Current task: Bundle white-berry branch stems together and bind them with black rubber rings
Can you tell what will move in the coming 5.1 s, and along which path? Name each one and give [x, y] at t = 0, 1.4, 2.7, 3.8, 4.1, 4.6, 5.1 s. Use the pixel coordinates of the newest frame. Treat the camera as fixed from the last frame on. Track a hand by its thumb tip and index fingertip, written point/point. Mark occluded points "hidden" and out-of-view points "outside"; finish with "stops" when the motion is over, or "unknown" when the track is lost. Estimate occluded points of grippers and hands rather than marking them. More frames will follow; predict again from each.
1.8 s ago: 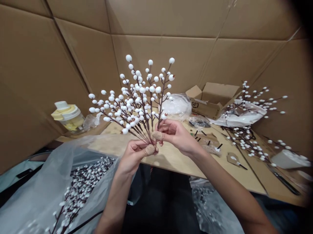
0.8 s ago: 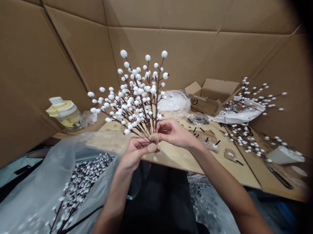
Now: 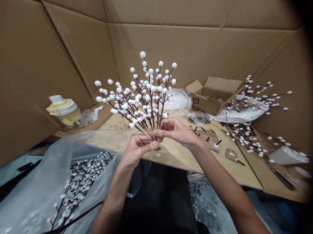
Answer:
bunch of white-berry stems: [139, 103] [74, 105] [93, 108] [119, 99] [125, 99] [124, 97] [130, 100]
white-berry stem: hidden [141, 106] [145, 87] [122, 92] [127, 91] [127, 91] hidden
left hand: [161, 144]/[160, 144] [112, 142]/[111, 142] [127, 144]/[125, 141] [153, 149]/[154, 147] [154, 152]/[155, 147] [154, 154]/[155, 150] [152, 153]/[150, 148]
right hand: [154, 135]/[158, 135] [147, 110]/[151, 112] [152, 102]/[149, 102] [143, 141]/[147, 137] [150, 140]/[150, 141] [144, 145]/[150, 145] [145, 147]/[148, 147]

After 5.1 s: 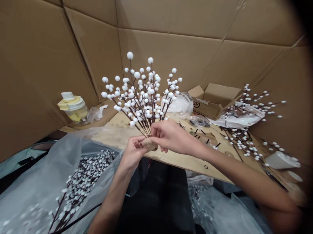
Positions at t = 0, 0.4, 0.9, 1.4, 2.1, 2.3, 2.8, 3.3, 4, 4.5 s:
bunch of white-berry stems: [141, 99] [115, 104] [110, 103] [128, 95] [132, 93] [130, 95] [100, 98] [106, 99] [121, 90] [117, 88]
white-berry stem: hidden hidden [153, 87] [129, 80] [131, 86] [125, 94] hidden hidden hidden hidden
white-berry stem: [141, 111] [141, 111] [141, 111] [141, 111] [141, 111] [141, 111] [141, 111] [150, 94] [134, 70] [135, 58]
left hand: [158, 148]/[156, 144] [137, 140]/[136, 137] [133, 136]/[132, 135] [152, 142]/[152, 138] [156, 149]/[154, 147] [151, 146]/[150, 144] [130, 135]/[128, 133] [133, 135]/[131, 133] [145, 143]/[146, 138] [147, 144]/[148, 138]
right hand: [153, 142]/[156, 142] [162, 118]/[162, 117] [162, 107]/[162, 108] [148, 131]/[146, 133] [150, 134]/[152, 130] [145, 134]/[149, 133] [142, 116]/[145, 122] [141, 113]/[144, 116] [132, 134]/[141, 129] [137, 133]/[141, 129]

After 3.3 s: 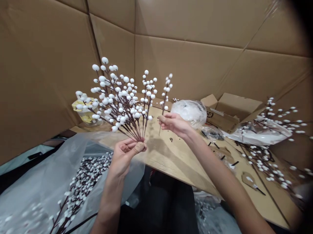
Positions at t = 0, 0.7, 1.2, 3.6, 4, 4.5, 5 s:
bunch of white-berry stems: [121, 104] [141, 97] [137, 95] [103, 104] [132, 100] [156, 95] [167, 96]
white-berry stem: [165, 101] [161, 78] [164, 65] hidden hidden hidden hidden
white-berry stem: hidden hidden hidden [155, 86] [176, 82] [185, 87] [196, 96]
left hand: [146, 145]/[143, 142] [162, 159]/[163, 152] [165, 160]/[166, 153] [135, 136]/[133, 137] [156, 143]/[153, 140] [180, 158]/[177, 152] [185, 160]/[184, 155]
right hand: [155, 120]/[156, 123] [153, 150]/[161, 142] [157, 148]/[161, 142] [154, 101]/[155, 104] [167, 131]/[167, 128] [182, 145]/[184, 141] [183, 147]/[188, 141]

